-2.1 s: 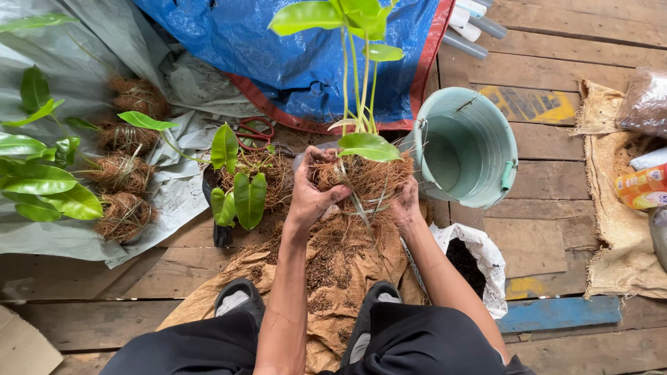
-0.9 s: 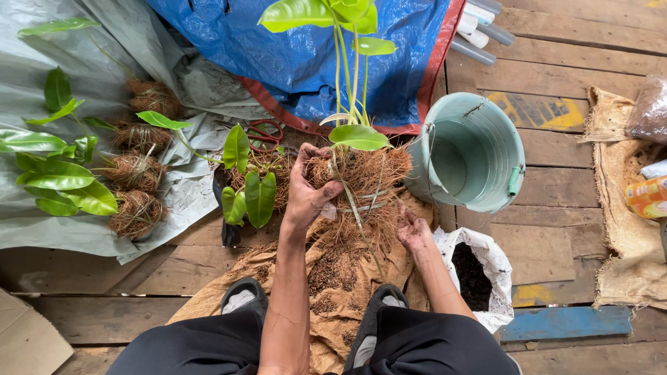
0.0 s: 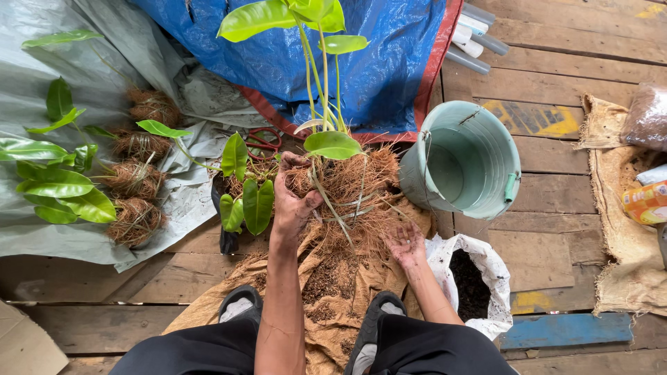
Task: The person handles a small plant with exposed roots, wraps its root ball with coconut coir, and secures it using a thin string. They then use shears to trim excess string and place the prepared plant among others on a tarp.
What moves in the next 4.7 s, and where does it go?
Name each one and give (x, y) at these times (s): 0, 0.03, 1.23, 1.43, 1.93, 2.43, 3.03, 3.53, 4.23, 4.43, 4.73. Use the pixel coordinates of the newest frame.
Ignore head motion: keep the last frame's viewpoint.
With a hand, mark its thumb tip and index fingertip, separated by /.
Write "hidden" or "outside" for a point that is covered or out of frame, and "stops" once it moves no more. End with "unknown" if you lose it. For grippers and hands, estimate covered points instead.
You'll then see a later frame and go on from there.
leafy plant with coir-wrapped root ball: (339, 179) (339, 180) (396, 206) (401, 212) (402, 216) (403, 227) (403, 231) (387, 202) (393, 206) (404, 216) (402, 214)
thin pale string: (333, 211) (334, 212) (379, 227) (385, 230) (388, 230) (392, 236) (394, 237) (371, 218) (377, 224) (386, 228) (387, 227)
left hand: (320, 194)/(303, 159) (320, 194)/(303, 159) (378, 222)/(355, 167) (380, 229)/(376, 189) (383, 234)/(381, 190) (388, 246)/(389, 203) (389, 250)/(391, 206) (371, 220)/(363, 179) (371, 222)/(367, 188) (381, 233)/(382, 184) (383, 231)/(382, 193)
right hand: (413, 225)/(407, 224) (413, 225)/(407, 223) (401, 166)/(394, 162) (401, 182)/(384, 177) (401, 192)/(391, 193) (403, 204)/(389, 191) (409, 202)/(405, 198) (406, 208)/(403, 206) (405, 174)/(391, 169) (395, 184)/(377, 184) (403, 178)/(401, 174)

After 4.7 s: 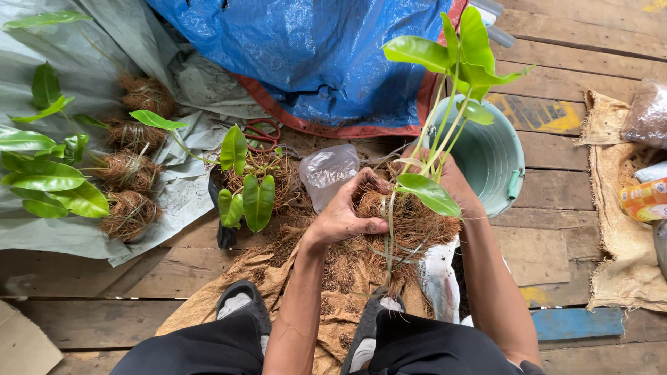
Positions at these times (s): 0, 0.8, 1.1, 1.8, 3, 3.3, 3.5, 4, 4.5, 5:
leafy plant with coir-wrapped root ball: (407, 211) (384, 189) (380, 183) (384, 185) (400, 198) (402, 197) (405, 197) (422, 191) (430, 187) (420, 188)
thin pale string: (391, 224) (386, 217) (386, 211) (355, 153) (397, 185) (398, 186) (398, 187) (390, 177) (396, 176) hidden
left hand: (388, 229)/(387, 189) (374, 206)/(358, 165) (378, 200)/(358, 160) (395, 206)/(367, 160) (374, 188)/(381, 175) (377, 191)/(376, 183) (380, 187)/(382, 179) (369, 178)/(380, 179) (388, 185)/(386, 176) (361, 170)/(362, 145)
right hand: (409, 173)/(406, 169) (397, 201)/(399, 183) (430, 194)/(410, 155) (402, 202)/(399, 163) (418, 204)/(398, 195) (419, 206)/(400, 201) (416, 201)/(399, 196) (448, 193)/(415, 163) (461, 183)/(424, 162) (447, 192)/(416, 172)

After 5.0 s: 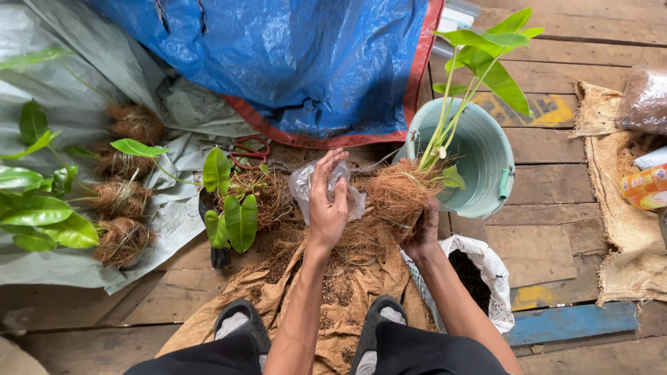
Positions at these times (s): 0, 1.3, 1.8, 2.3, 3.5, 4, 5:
leafy plant with coir-wrapped root ball: (403, 190) (344, 167) (344, 169) (374, 173) (373, 175) (332, 172) (349, 206)
thin pale string: hidden (360, 190) (365, 192) (374, 180) (355, 190) (325, 175) (381, 159)
left hand: (342, 177)/(340, 152) (344, 184)/(300, 169) (351, 182)/(300, 163) (394, 196)/(356, 164) (374, 199)/(344, 169) (335, 181)/(279, 160) (349, 222)/(318, 175)
right hand: (429, 192)/(400, 175) (393, 189)/(397, 157) (401, 211)/(404, 207) (383, 204)/(395, 196) (331, 162)/(336, 150) (369, 204)/(364, 183) (442, 124)/(445, 110)

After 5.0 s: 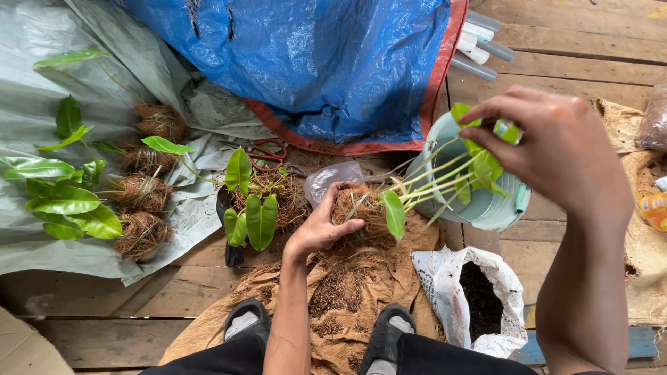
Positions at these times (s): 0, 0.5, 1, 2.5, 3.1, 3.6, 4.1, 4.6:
leafy plant with coir-wrapped root ball: (365, 211) (361, 217) (370, 218) (383, 202) (390, 208) (357, 189) (356, 188) (375, 192)
thin pale string: (401, 167) (402, 170) (407, 180) (384, 134) (371, 119) (383, 203) (393, 170) (357, 110)
left hand: (364, 227)/(335, 180) (356, 231)/(335, 186) (365, 227)/(347, 183) (381, 217)/(363, 183) (392, 223)/(356, 178) (353, 204)/(326, 172) (356, 196)/(312, 171) (376, 204)/(331, 182)
right hand: (463, 135)/(467, 121) (460, 148)/(441, 120) (461, 125)/(454, 108) (403, 154)/(398, 155) (392, 161)/(402, 108) (410, 217)/(408, 192) (408, 218)/(401, 228) (389, 173)/(367, 170)

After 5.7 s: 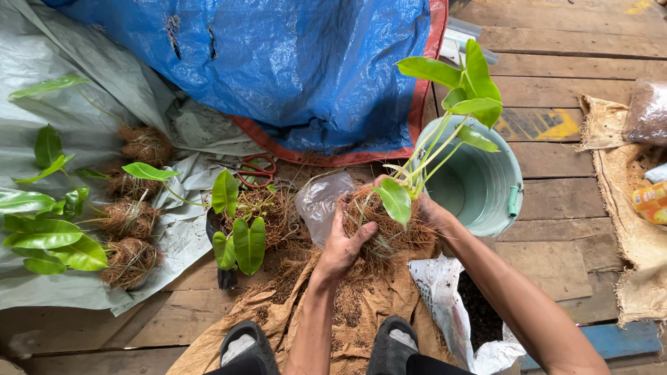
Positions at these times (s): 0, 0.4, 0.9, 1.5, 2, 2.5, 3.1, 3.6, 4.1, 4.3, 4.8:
leafy plant with coir-wrapped root ball: (381, 215) (391, 216) (373, 215) (358, 199) (361, 192) (358, 203) (348, 201) (360, 198) (375, 194) (383, 195) (409, 186)
thin pale string: (373, 231) (382, 234) (368, 227) (349, 207) (360, 212) (381, 213) (374, 221) (373, 212) (370, 192) (378, 193) (404, 191)
left hand: (374, 226)/(339, 200) (381, 227)/(368, 195) (364, 221)/(342, 196) (352, 205)/(317, 188) (350, 201)/(318, 182) (347, 213)/(320, 182) (344, 209)/(320, 182) (367, 209)/(321, 184) (390, 205)/(350, 192) (392, 205)/(365, 196) (407, 240)/(397, 202)
right hand: (402, 197)/(383, 191) (388, 193)/(378, 194) (379, 199)/(373, 192) (364, 192)/(364, 181) (382, 196)/(378, 193) (407, 216)/(405, 210) (400, 228)/(400, 227) (396, 218)/(396, 212) (381, 217)/(411, 194) (378, 219)/(410, 212) (395, 209)/(406, 181)

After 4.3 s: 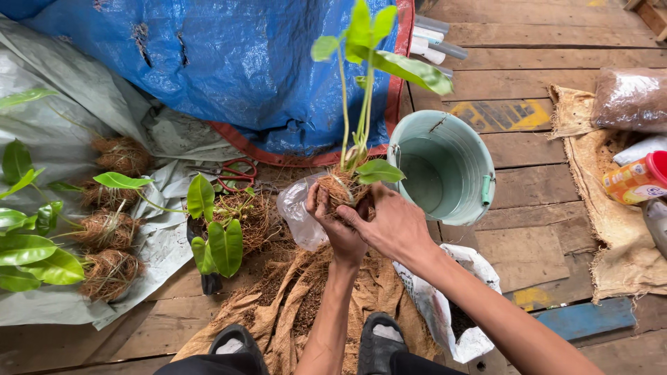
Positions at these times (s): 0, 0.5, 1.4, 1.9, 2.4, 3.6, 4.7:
leafy plant with coir-wrapped root ball: (345, 189) (370, 179) (353, 215) (349, 224) (345, 225) (352, 209) (326, 210)
thin pale string: (341, 187) (365, 184) (349, 206) (351, 236) (349, 226) (347, 225) (344, 218)
left hand: (355, 199)/(327, 190) (371, 230)/(359, 194) (300, 146)/(317, 170) (336, 258)/(324, 200) (334, 244)/(329, 205) (337, 214)/(302, 178) (332, 218)/(305, 206)
right hand: (340, 212)/(374, 204) (357, 202)/(369, 175) (369, 229)/(362, 211) (372, 256)/(371, 215) (365, 244)/(358, 224) (378, 211)/(351, 207) (364, 225)/(361, 218)

